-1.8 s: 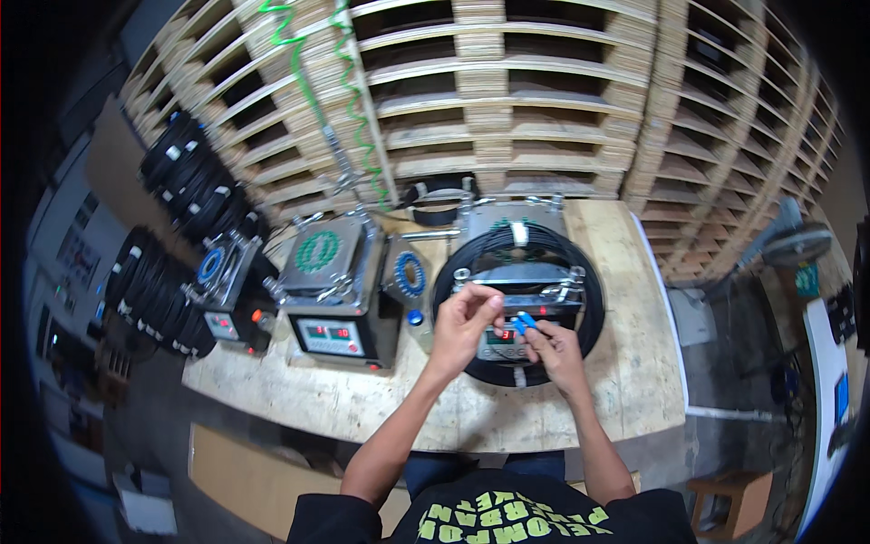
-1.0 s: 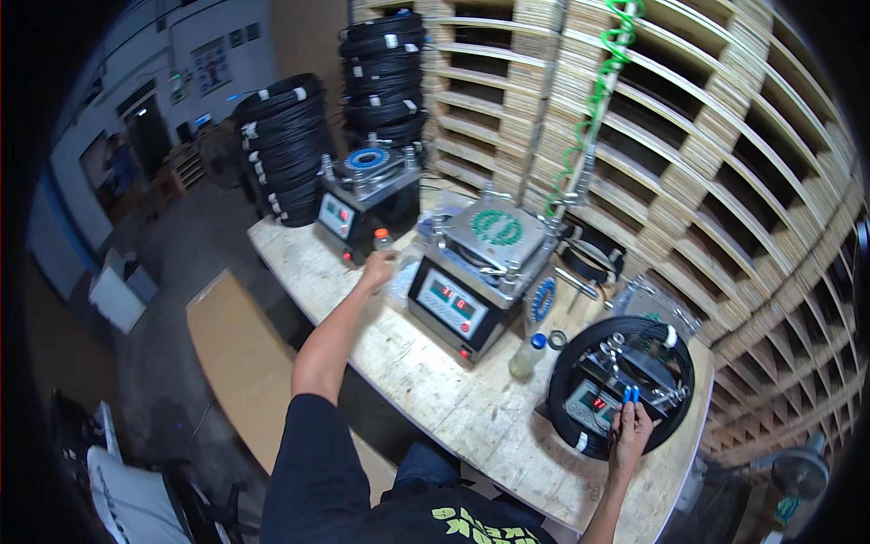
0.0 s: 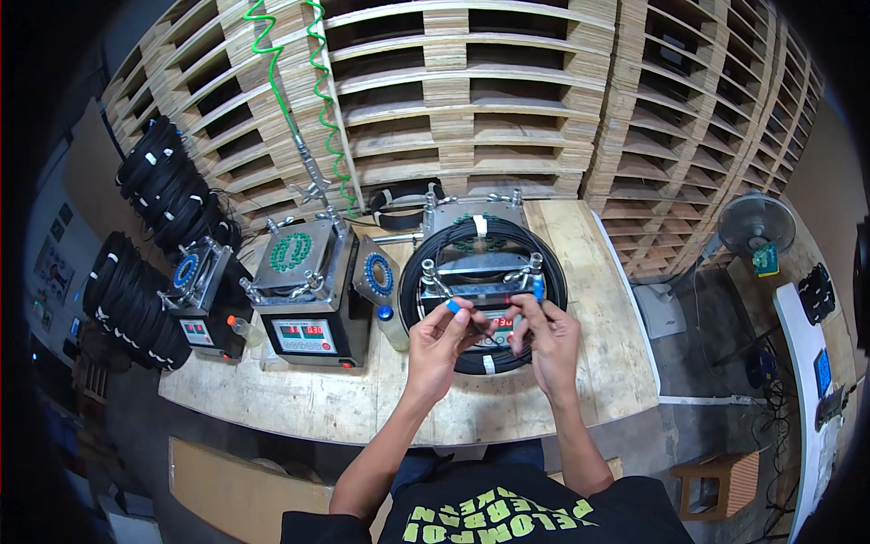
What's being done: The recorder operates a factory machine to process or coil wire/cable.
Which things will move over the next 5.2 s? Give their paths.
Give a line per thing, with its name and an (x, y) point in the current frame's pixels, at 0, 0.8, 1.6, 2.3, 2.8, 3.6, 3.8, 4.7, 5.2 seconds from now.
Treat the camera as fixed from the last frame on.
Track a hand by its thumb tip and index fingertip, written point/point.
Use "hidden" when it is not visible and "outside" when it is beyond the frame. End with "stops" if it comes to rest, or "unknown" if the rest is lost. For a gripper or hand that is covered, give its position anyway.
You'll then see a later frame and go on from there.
blue fiber connector: (453, 307) (442, 199) hidden hidden hidden hidden hidden hidden hidden
blue fiber connector: (538, 290) (509, 194) hidden hidden hidden hidden hidden hidden hidden
left hand: (463, 314)/(475, 306) (437, 201)/(434, 201) (450, 211)/(451, 207) (467, 211)/(467, 210) (469, 218)/(470, 220) (480, 201)/(480, 217) (490, 205)/(481, 213) (488, 205)/(492, 210) (488, 204)/(493, 209)
right hand: (527, 305)/(511, 303) (517, 198)/(517, 193) (497, 215)/(491, 209) (500, 217)/(489, 211) (492, 221)/(488, 212) (493, 204)/(505, 195) (522, 189)/(522, 195) (525, 188)/(518, 181) (524, 185)/(517, 173)

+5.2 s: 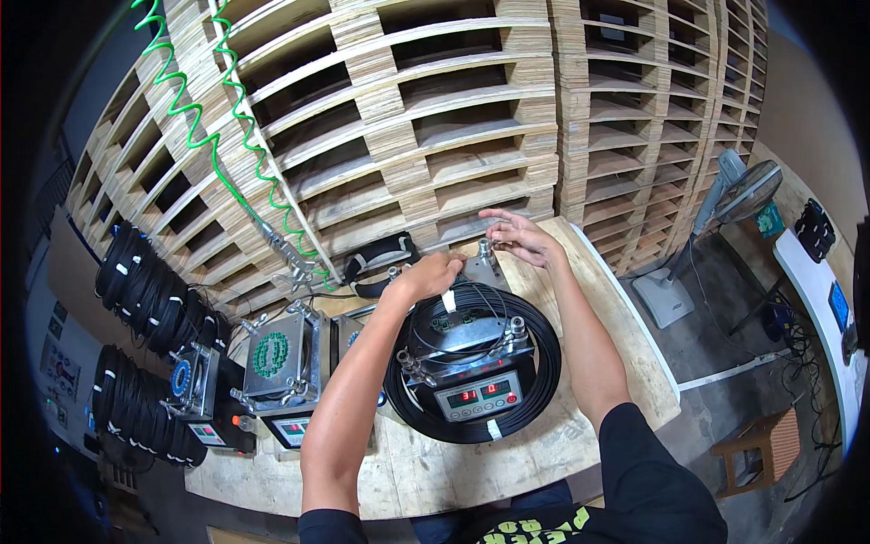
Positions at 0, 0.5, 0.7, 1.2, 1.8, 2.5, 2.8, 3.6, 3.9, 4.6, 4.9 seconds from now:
metal clamp lever: hidden hidden (407, 265) (396, 266) (400, 266) (392, 270) stops
metal clamp lever: (419, 374) (419, 374) (419, 374) (419, 374) (419, 374) (419, 374) (415, 369) (397, 378) (402, 371) (394, 376) (394, 374)
left hand: (457, 262)/(464, 262) (455, 246)/(455, 243) (421, 230)/(432, 248) (383, 247)/(381, 254) (387, 258)/(399, 268) (387, 268)/(379, 263) (421, 361)/(412, 347) (405, 382)/(390, 371) (400, 377)/(394, 374) (397, 368)/(386, 344) (397, 369)/(385, 342)
right hand: (491, 229)/(481, 215) (494, 213)/(497, 205) (482, 250)/(500, 211) (479, 271)/(494, 228) (487, 266)/(502, 230) (484, 263)/(498, 228) (490, 258)/(503, 225) (489, 258)/(502, 226) (487, 258)/(501, 225) (505, 356)/(514, 342) (528, 348)/(532, 341)

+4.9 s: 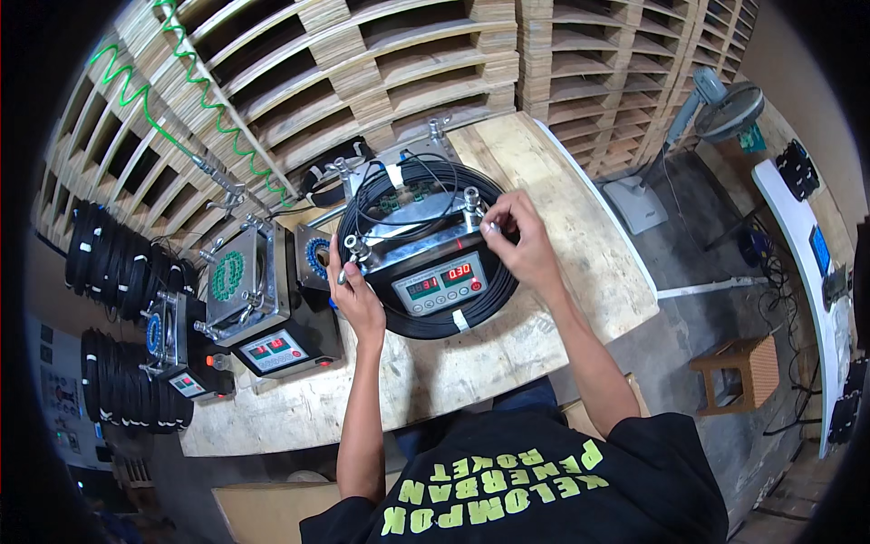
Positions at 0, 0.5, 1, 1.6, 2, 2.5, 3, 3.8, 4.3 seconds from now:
metal clamp lever: (440, 125) (440, 125) (440, 125) (440, 125) (440, 125) (440, 125) (440, 125) (457, 119) (453, 123)
metal clamp lever: (484, 218) (494, 211) (498, 214) (499, 208) (499, 208) (499, 209) (492, 214) stops
left hand: (348, 260)/(336, 237) (350, 260)/(336, 240) (354, 260)/(338, 239) (357, 259)/(338, 238) (366, 271)/(334, 247) (345, 266)/(342, 256) (326, 274)/(322, 262) (314, 175)/(319, 183) (337, 167)/(326, 164)
right hand: (487, 227)/(492, 219) (497, 211)/(498, 202) (489, 236)/(507, 214) (472, 289)/(458, 250) (522, 235)/(525, 215) (522, 198)/(502, 217) (526, 198)/(520, 186) (480, 120)/(477, 126) (445, 114)/(450, 124)

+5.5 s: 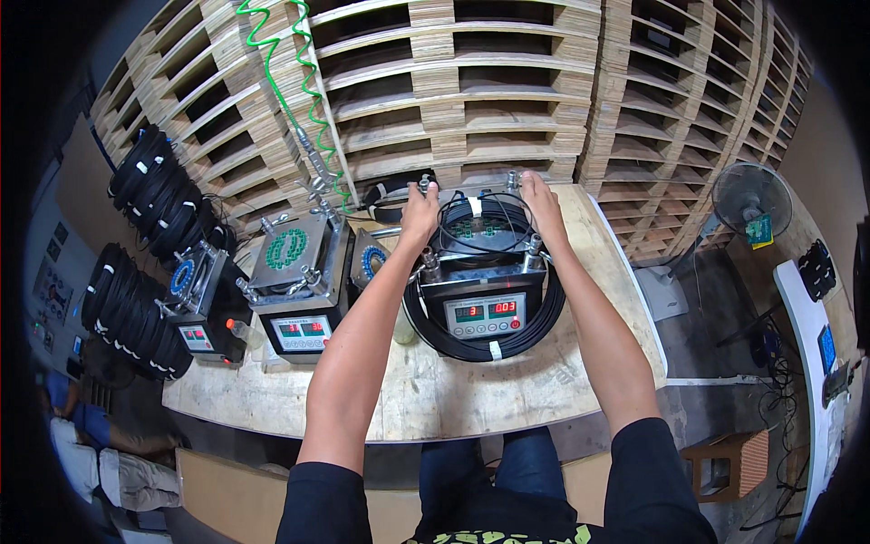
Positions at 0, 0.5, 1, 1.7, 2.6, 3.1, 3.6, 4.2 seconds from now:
left hand: (436, 182)/(415, 179) (432, 183)/(414, 179) (436, 188)/(413, 184) (439, 183)/(416, 180) (431, 182)/(412, 183) (418, 179)/(415, 191) (429, 178)/(420, 192) (429, 180)/(420, 192)

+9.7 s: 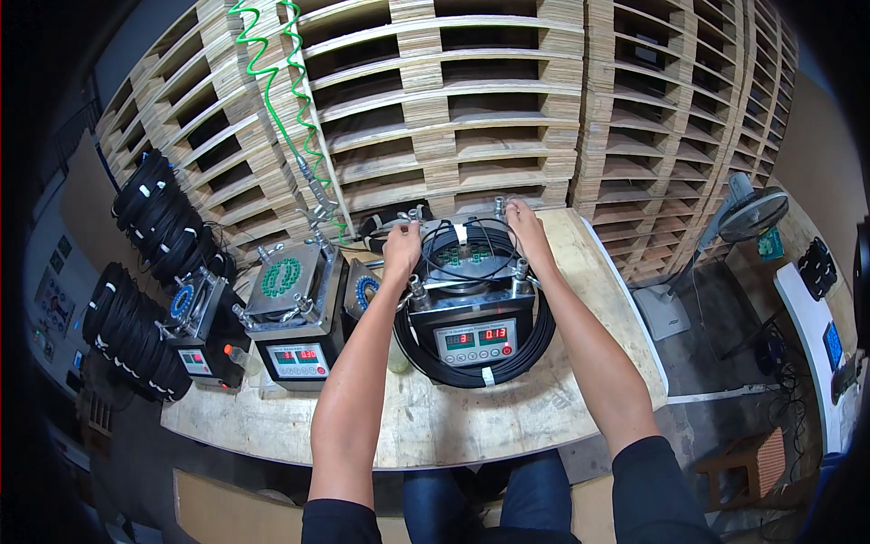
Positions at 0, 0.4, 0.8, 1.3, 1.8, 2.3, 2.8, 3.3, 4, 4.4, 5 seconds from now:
left hand: (413, 220)/(406, 229) (410, 221)/(405, 227) (406, 224)/(403, 228) (406, 224)/(403, 226) (405, 227)/(388, 218) (407, 228)/(389, 222) (413, 225)/(402, 225) (415, 225)/(405, 222) (405, 222)/(400, 222) (408, 218)/(402, 225) (410, 218)/(405, 227)

